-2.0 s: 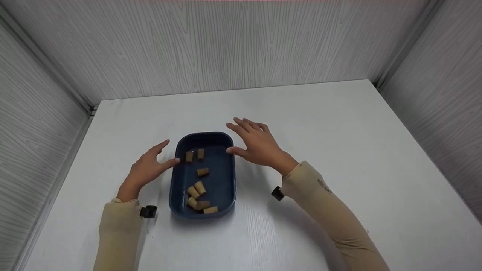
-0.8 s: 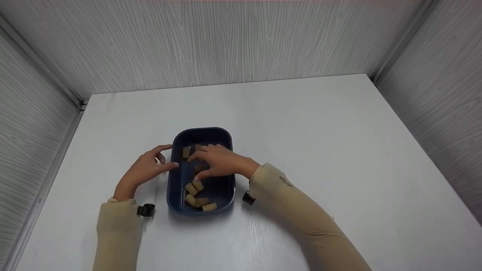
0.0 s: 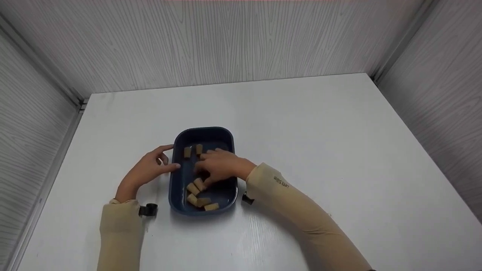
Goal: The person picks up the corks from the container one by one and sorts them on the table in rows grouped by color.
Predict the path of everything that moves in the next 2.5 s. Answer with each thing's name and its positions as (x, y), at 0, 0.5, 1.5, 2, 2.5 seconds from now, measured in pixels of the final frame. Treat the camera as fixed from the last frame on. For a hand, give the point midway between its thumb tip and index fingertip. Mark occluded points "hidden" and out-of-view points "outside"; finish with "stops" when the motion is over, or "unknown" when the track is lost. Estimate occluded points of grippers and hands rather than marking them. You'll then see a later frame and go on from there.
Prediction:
light tan cork: (200, 184) (200, 184) (197, 170) (201, 159) (217, 146)
right hand: (196, 176) (198, 179) (196, 166) (201, 156) (215, 143)

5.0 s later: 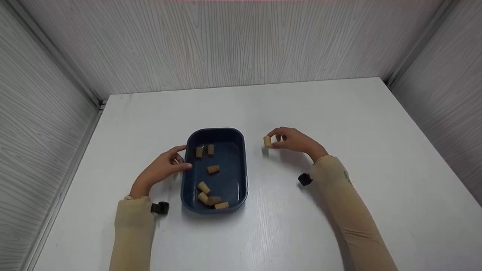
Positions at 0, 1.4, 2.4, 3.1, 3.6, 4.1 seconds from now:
right hand: (265, 139) (268, 146) (271, 134) (251, 137) (233, 143) (212, 154)

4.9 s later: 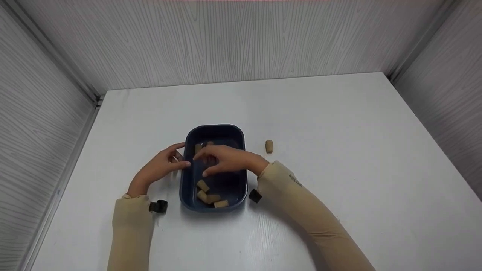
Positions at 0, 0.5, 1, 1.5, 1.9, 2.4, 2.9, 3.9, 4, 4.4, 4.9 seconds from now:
light tan cork: (203, 186) (203, 186) (203, 186) (202, 186) (202, 186) (202, 186) (197, 177) (210, 150) (214, 147) (228, 139) (255, 133)
right hand: (196, 164) (195, 169) (198, 175) (199, 179) (200, 181) (201, 181) (195, 172) (210, 146) (213, 143) (228, 135) (253, 130)

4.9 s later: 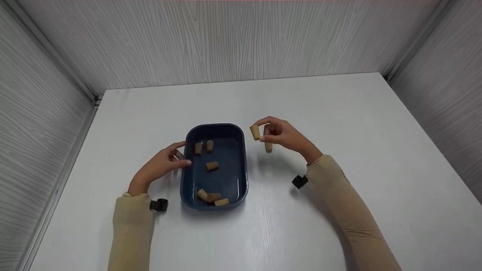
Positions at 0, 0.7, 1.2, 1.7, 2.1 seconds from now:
light tan cork: (255, 132) (277, 134) (282, 139) (285, 143) (286, 144)
right hand: (253, 129) (275, 131) (280, 136) (283, 139) (284, 139)

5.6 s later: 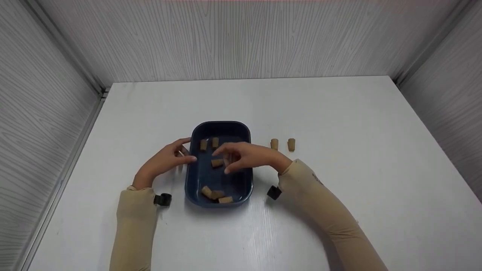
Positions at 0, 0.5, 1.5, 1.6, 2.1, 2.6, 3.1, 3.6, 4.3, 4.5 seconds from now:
darker brown cork: (218, 194) (218, 194) (218, 194) (218, 194) (217, 194) (219, 193) (220, 192) (220, 190) (219, 181) (224, 174)
right hand: (217, 161) (212, 170) (215, 188) (215, 189) (215, 189) (217, 190) (217, 188) (217, 188) (216, 179) (221, 172)

